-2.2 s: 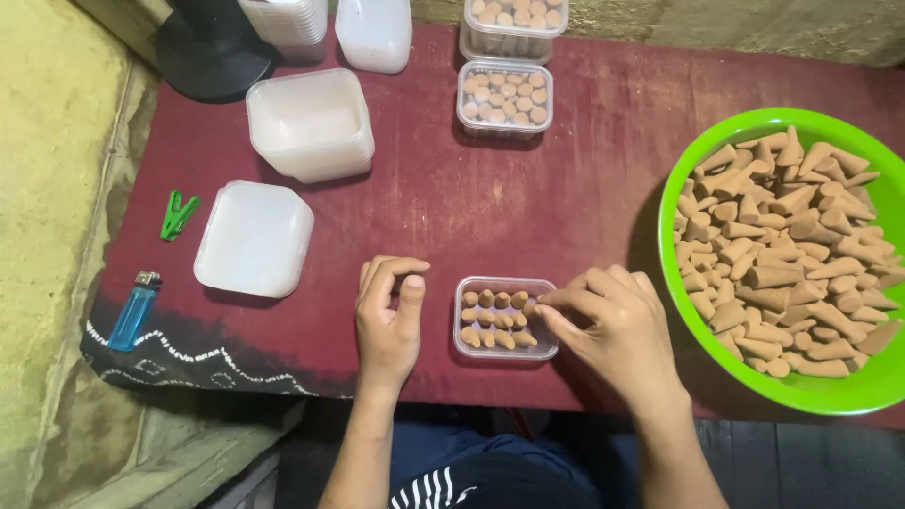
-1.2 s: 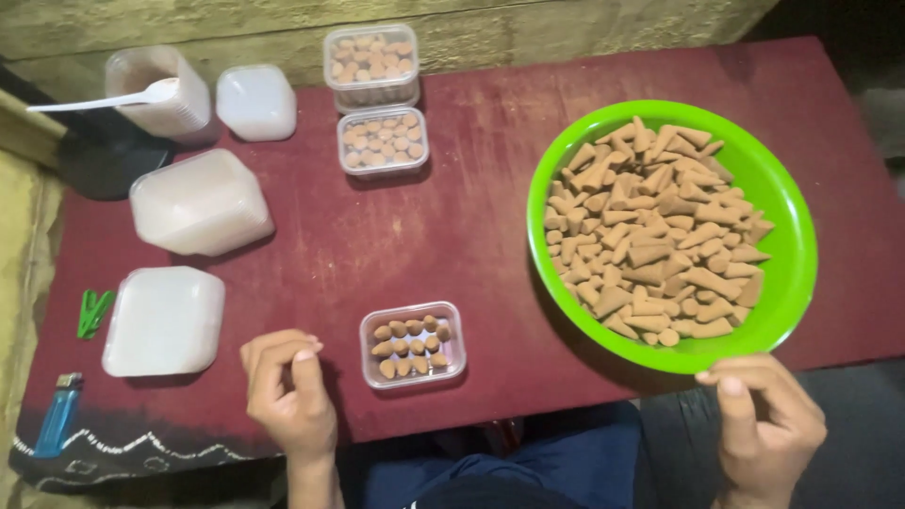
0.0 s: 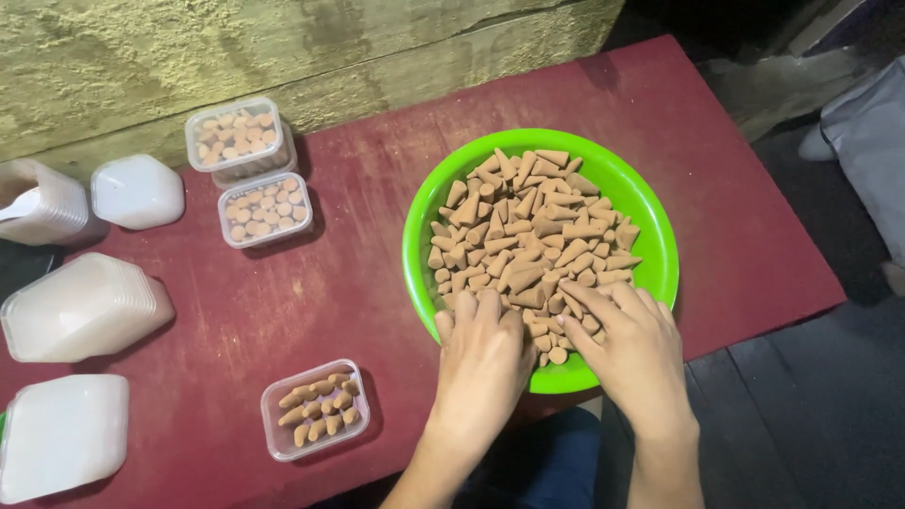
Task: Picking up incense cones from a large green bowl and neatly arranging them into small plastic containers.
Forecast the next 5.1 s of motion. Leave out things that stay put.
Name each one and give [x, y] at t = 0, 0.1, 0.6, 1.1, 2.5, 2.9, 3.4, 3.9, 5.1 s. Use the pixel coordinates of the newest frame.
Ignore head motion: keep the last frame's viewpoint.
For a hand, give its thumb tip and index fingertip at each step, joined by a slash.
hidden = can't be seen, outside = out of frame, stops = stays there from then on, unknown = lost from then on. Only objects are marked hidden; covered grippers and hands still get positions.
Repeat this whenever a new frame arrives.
brown incense cone: hidden hidden [564, 400] [383, 427] hidden hidden [358, 399] stops
left hand: [524, 335]/[507, 342] [531, 339]/[511, 338] [487, 402]/[493, 397] [355, 426]/[366, 423] [318, 409]/[324, 406] [338, 397]/[343, 398] [204, 438]/[225, 426] [204, 435]/[229, 427] [216, 426]/[232, 422]
right hand: [565, 322]/[565, 283] [559, 323]/[566, 283] [575, 404]/[562, 384] [386, 437]/[392, 391] [359, 412]/[354, 374] [379, 395]/[366, 379] [376, 411]/[358, 402] [380, 410]/[366, 399] [380, 411]/[367, 389]

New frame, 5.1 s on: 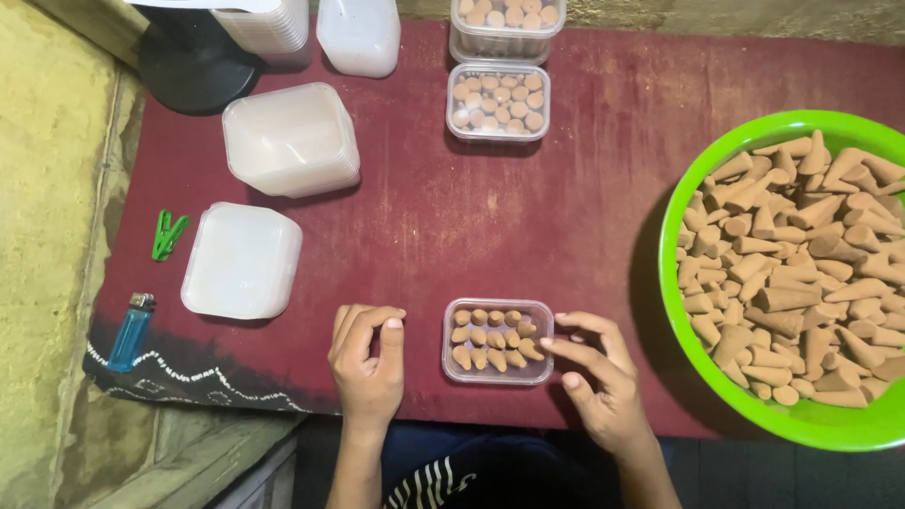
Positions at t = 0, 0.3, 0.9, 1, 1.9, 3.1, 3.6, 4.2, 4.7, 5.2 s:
brown incense cone: hidden hidden hidden hidden hidden hidden hidden [786, 309] [670, 435] [623, 437]
left hand: [391, 318]/[403, 319] [408, 329]/[407, 352] [416, 319]/[416, 318] [443, 335]/[437, 318] [452, 351]/[450, 309] [657, 362]/[643, 362] [736, 280]/[731, 283] [770, 311]/[754, 308] [646, 465]/[639, 455] [609, 449]/[603, 458]
right hand: [568, 373]/[547, 342] [560, 366]/[543, 343] [546, 376]/[556, 306] [528, 393]/[557, 298] [523, 395]/[557, 305] [794, 401]/[791, 351] [792, 337]/[790, 291] [827, 367]/[830, 337] [685, 465]/[666, 420] [606, 448]/[624, 412]

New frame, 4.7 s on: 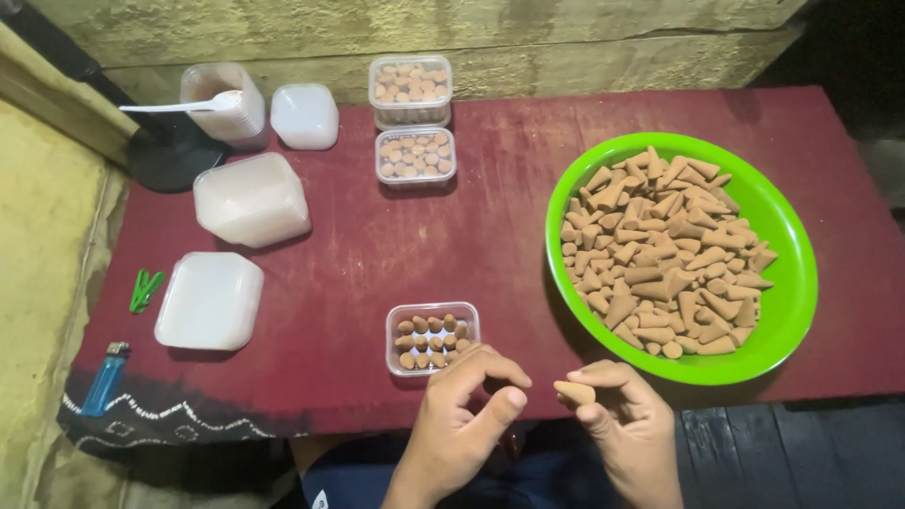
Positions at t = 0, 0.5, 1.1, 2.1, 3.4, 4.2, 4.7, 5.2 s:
brown incense cone: [574, 392] [524, 390] [472, 345] hidden [466, 319] stops
left hand: [523, 388]/[526, 390] [507, 393]/[507, 405] [417, 343]/[424, 336] [470, 320]/[456, 307] [368, 337]/[364, 323] [393, 357]/[382, 330] [347, 350]/[363, 351] [338, 348]/[355, 346]
right hand: [581, 408]/[573, 382] [517, 405]/[525, 370] [483, 356]/[488, 323] [479, 352]/[471, 329] [494, 349]/[482, 340] [473, 360]/[466, 320] [492, 342]/[493, 310] [498, 336]/[490, 314]

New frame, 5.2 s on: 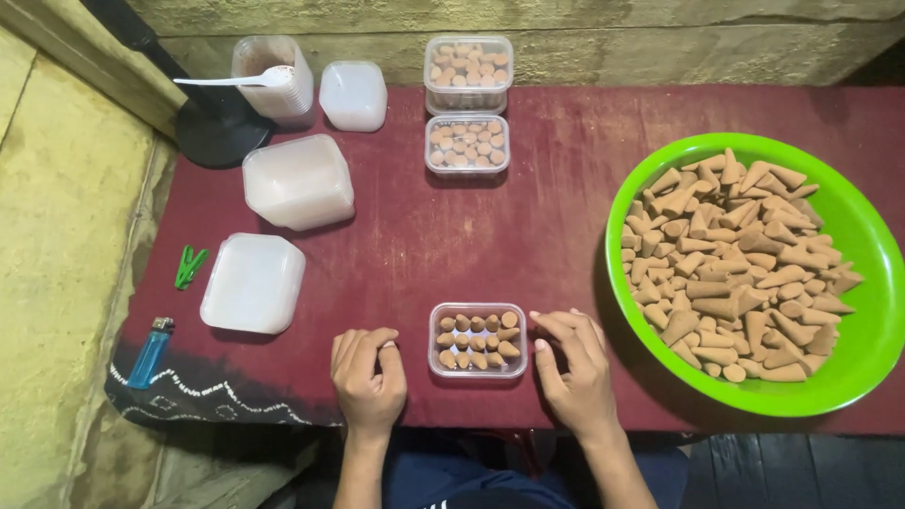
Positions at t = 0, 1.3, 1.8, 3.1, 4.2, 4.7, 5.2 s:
brown incense cone: hidden hidden [677, 338] [665, 354] [499, 363] [505, 362] [515, 367]
left hand: [378, 340]/[395, 339] [643, 283]/[646, 284] [673, 330]/[698, 318] [657, 353]/[668, 335] [490, 363]/[490, 361] [504, 360]/[505, 360] [516, 364]/[517, 369]
right hand: [543, 341]/[537, 317] [745, 324]/[717, 290] [727, 349]/[710, 330] [692, 366]/[680, 351] [546, 363]/[539, 338] [539, 365]/[529, 358] [538, 364]/[529, 357]

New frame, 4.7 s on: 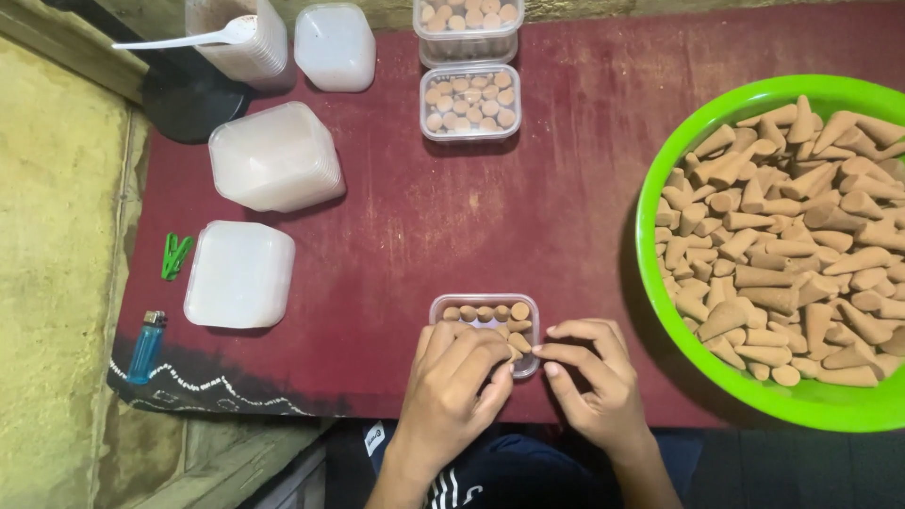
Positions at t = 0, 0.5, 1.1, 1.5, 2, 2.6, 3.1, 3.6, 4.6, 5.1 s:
brown incense cone: hidden hidden hidden hidden hidden hidden hidden hidden [739, 364] [620, 375]
left hand: [508, 358]/[509, 359] [522, 364]/[523, 369] [517, 368]/[522, 369] [431, 361]/[429, 314] [429, 358]/[430, 305] [414, 338]/[417, 323] [608, 334]/[610, 338] [697, 297]/[687, 295] [770, 391]/[727, 357] [567, 400]/[585, 367]
right hand: [549, 359]/[538, 350] [549, 358]/[538, 349] [543, 367]/[530, 359] [531, 354]/[534, 305] [518, 354]/[537, 288] [596, 342]/[582, 344] [846, 358]/[810, 336] [826, 329]/[802, 304] [768, 381]/[756, 355] [636, 386]/[637, 375]

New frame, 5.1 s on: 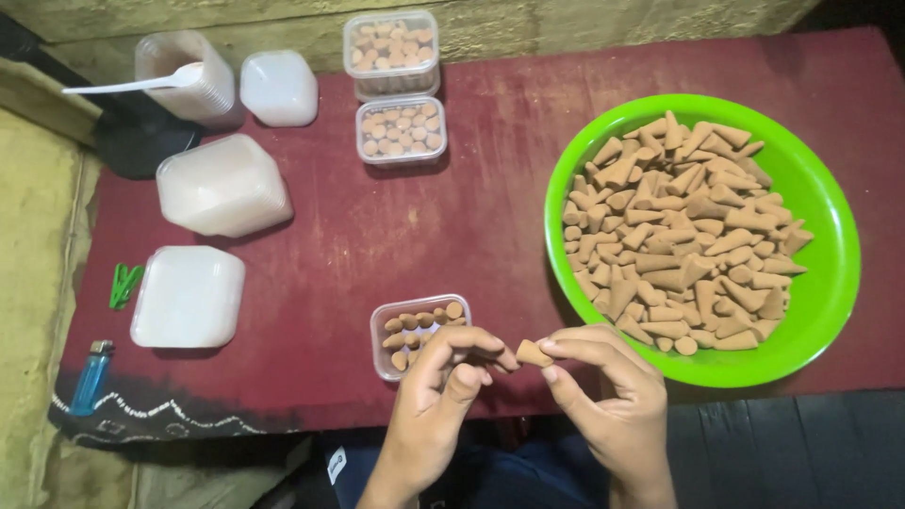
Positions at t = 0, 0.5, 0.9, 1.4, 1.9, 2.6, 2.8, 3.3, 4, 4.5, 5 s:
brown incense cone: [533, 353] [443, 330] [460, 333] [451, 343] [463, 351] hidden hidden hidden hidden hidden hidden
left hand: [474, 369]/[499, 348] [440, 334]/[441, 324] [444, 334]/[452, 330] [438, 344]/[438, 349] [426, 359]/[430, 351] [454, 336]/[461, 328] [459, 334]/[458, 337] [437, 330]/[449, 311] [453, 330]/[451, 337] [440, 331]/[444, 332] [377, 326]/[377, 312]
right hand: [547, 362]/[546, 352] [493, 322]/[480, 322] [468, 333]/[463, 326] [455, 355]/[462, 342] [460, 355]/[460, 339] [482, 322]/[476, 308] [480, 322]/[474, 308] [469, 327]/[466, 305] [475, 323]/[466, 308] [477, 321]/[467, 305] [455, 336]/[463, 283]

